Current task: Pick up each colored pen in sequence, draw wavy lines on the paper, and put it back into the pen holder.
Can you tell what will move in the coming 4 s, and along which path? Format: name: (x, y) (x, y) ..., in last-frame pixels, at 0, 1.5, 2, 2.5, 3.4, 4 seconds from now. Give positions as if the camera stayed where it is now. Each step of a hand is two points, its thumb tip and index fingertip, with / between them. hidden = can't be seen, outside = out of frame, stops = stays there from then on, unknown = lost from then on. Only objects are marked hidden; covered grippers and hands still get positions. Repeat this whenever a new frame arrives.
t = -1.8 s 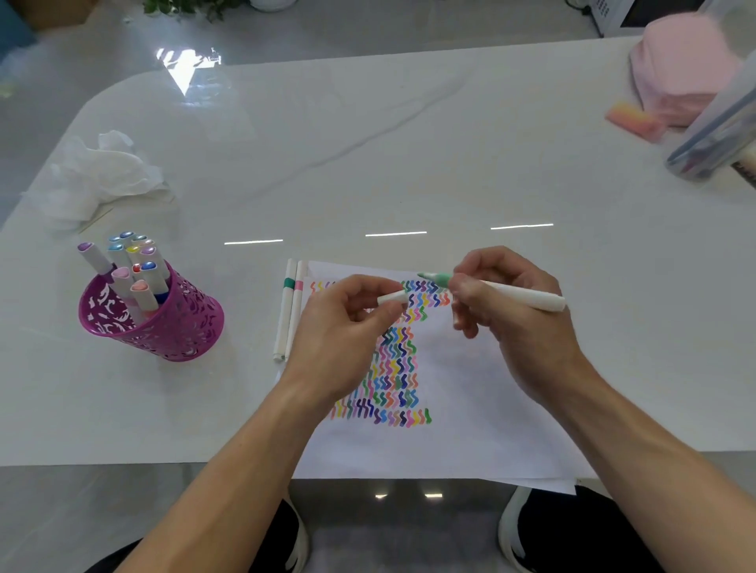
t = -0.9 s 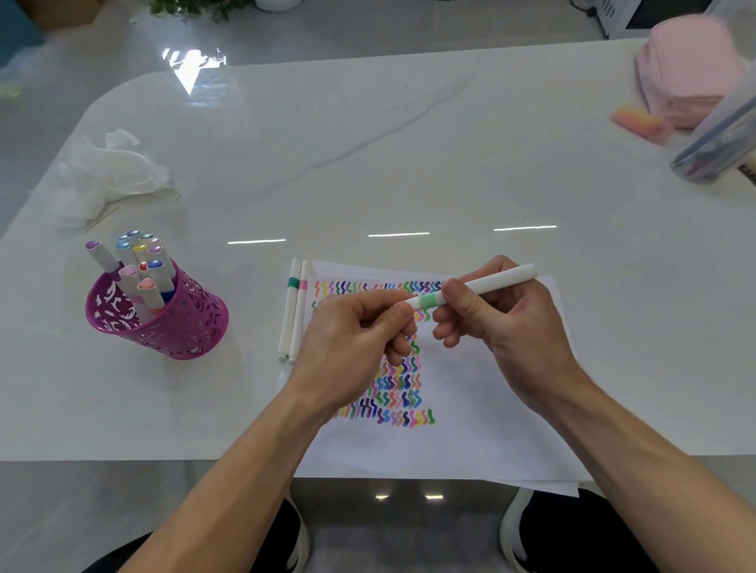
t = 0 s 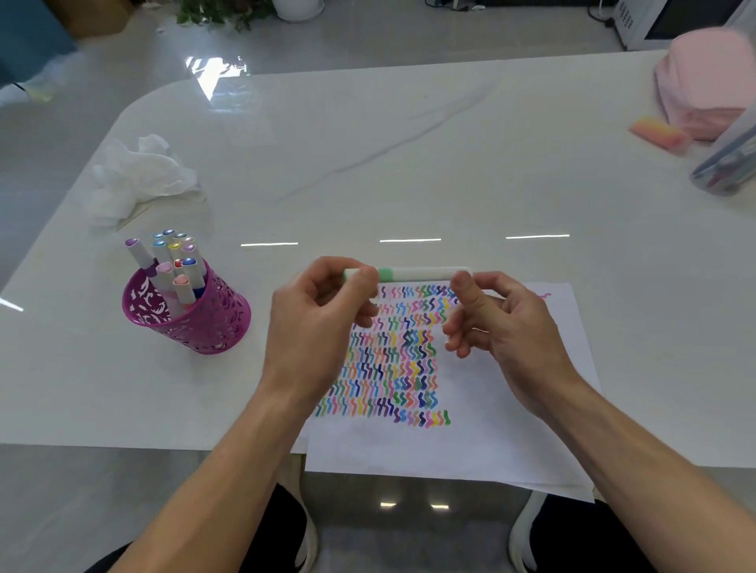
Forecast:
white marker with light green band: (411, 274) (166, 281) (168, 290) stops
white marker with teal band: (310, 309) (310, 309) (310, 309) (310, 306) (420, 319) (467, 326)
paper sheet with colorful wavy lines: (451, 377) (451, 377) (451, 377) (451, 377) (451, 377) (459, 396)
left hand: (371, 273)/(371, 276) (153, 282)/(147, 243) (294, 291)/(298, 271) (302, 309)/(296, 293) (411, 339)/(422, 321) (433, 320)/(444, 311)
right hand: (461, 274)/(453, 287) (436, 304)/(430, 309) (446, 301)/(441, 305) (460, 298)/(456, 306) (439, 310)/(428, 319) (448, 329)/(446, 321)

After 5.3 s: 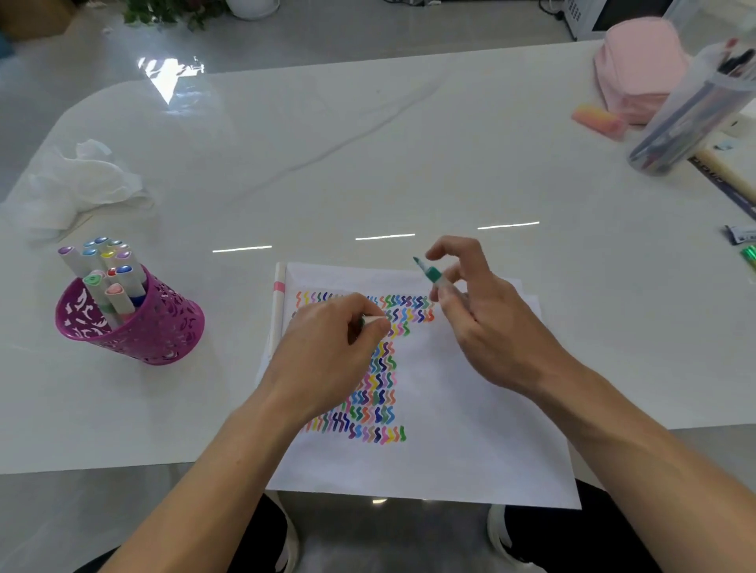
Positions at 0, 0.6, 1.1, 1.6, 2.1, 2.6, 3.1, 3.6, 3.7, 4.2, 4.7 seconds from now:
white marker with teal band: (458, 298) (466, 304) (450, 317) (446, 319) (449, 319) (476, 294) (463, 276) (456, 280) (451, 283) (448, 277) (445, 278)
white cap of teal marker: (373, 321) (359, 328) (360, 324) (361, 325) (360, 325) (364, 314) (377, 301) (382, 305) (385, 306) hidden hidden
paper sheet with colorful wavy lines: (417, 388) (408, 372) stops
left hand: (384, 314)/(384, 323) (366, 319)/(367, 318) (367, 318)/(365, 317) (367, 319)/(365, 322) (367, 321)/(365, 321) (374, 308)/(368, 313) (380, 305)/(393, 302) (386, 307)/(400, 293) (387, 306)/(402, 294) (396, 308)/(400, 339) (391, 300)/(391, 331)
right hand: (444, 284)/(428, 263) (431, 285)/(416, 302) (416, 307)/(435, 315) (412, 310)/(433, 318) (416, 314)/(440, 319) (436, 279)/(454, 286) (439, 278)/(434, 279) (432, 284)/(427, 287) (427, 285)/(422, 288) (433, 255)/(423, 294) (423, 260)/(410, 299)

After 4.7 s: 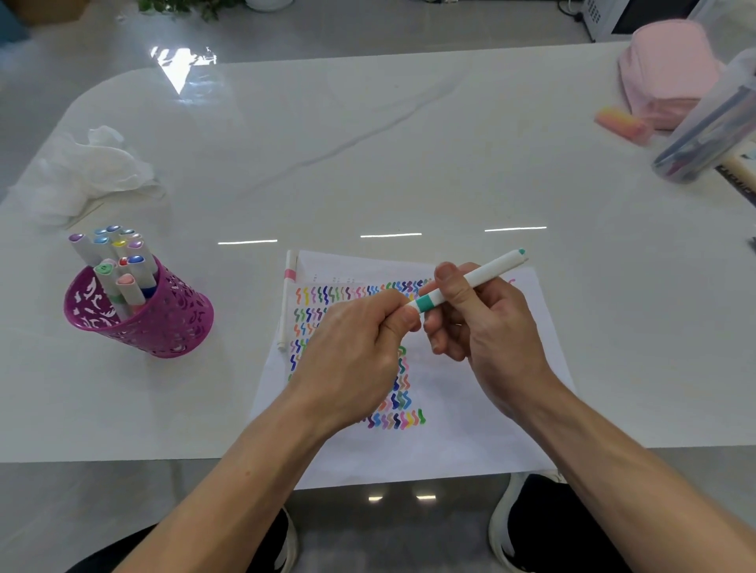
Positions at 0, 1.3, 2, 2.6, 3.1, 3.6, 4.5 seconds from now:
white marker with teal band: (465, 281) outside (94, 282) (101, 286) stops
white marker with pink band: (287, 299) (287, 299) (287, 299) (287, 299) (291, 296) (295, 291) (401, 324)
left hand: (409, 302)/(407, 334) outside (88, 284)/(85, 249) (253, 286)/(264, 269) (273, 282)/(269, 275) (289, 281)/(284, 291) (391, 320)/(404, 320)
right hand: (444, 262)/(428, 301) (450, 273)/(443, 279) (454, 267)/(450, 268) (453, 272)/(449, 273) (459, 278)/(450, 284) (457, 288)/(447, 291) (424, 292)/(409, 292)

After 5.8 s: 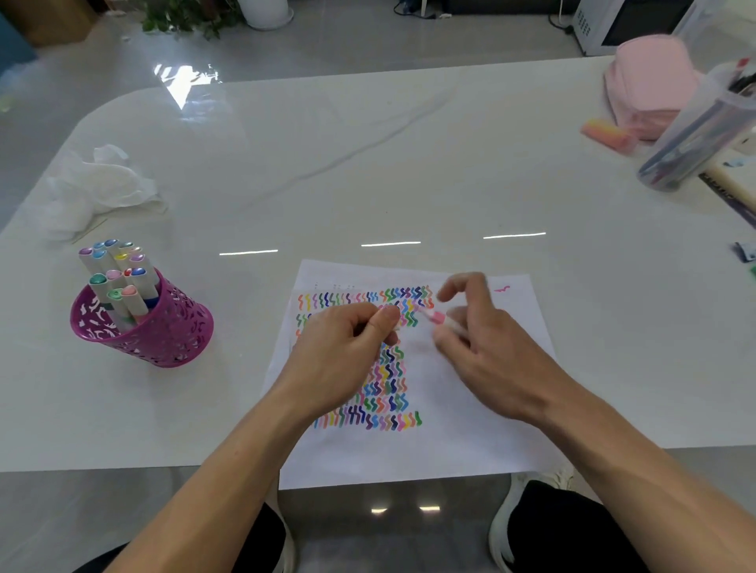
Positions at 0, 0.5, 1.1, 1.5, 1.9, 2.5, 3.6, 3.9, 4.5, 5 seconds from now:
white marker with pink band: (461, 331) (481, 308) (468, 325) (465, 327) (468, 328) (492, 292) (445, 296) (448, 300) (324, 302) outside
white cap of pink marker: hidden (386, 343) (387, 348) (386, 348) (384, 347) (376, 330) (390, 320) (391, 317) hidden hidden
left hand: (393, 303)/(389, 348) (398, 341)/(392, 346) (395, 345)/(388, 350) (397, 347)/(389, 349) (395, 349)/(388, 348) (381, 327)/(389, 330) (389, 316)/(400, 331) (389, 313)/(402, 321) (309, 277)/(309, 280) outside
right hand: (433, 322)/(438, 308) (441, 300)/(436, 300) (432, 311)/(456, 320) (427, 318)/(456, 326) (431, 319)/(461, 328) (454, 289)/(457, 282) (429, 295)/(427, 304) (429, 299)/(425, 307) (412, 303)/(414, 309) (400, 307)/(403, 314)

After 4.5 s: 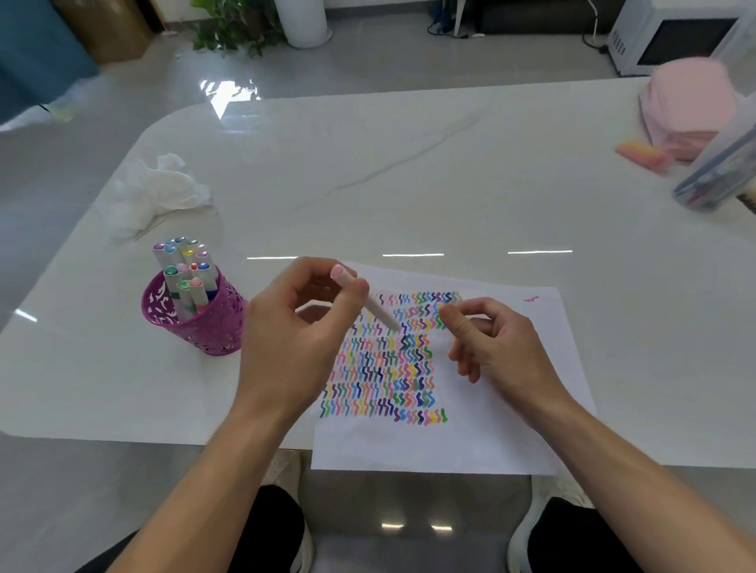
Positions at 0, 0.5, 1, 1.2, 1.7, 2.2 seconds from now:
white marker with pink band: (369, 300) (98, 278) (157, 283) (164, 288) stops
left hand: (357, 277)/(356, 280) (49, 252)/(65, 222) (153, 281)/(156, 265) (156, 286)/(168, 277) (248, 285)/(249, 258) (405, 401)/(403, 362)
right hand: (446, 307)/(446, 314) (434, 311)/(435, 318) (438, 313)/(435, 319) (437, 313)/(436, 320) (445, 307)/(441, 317) (461, 372)/(459, 361)

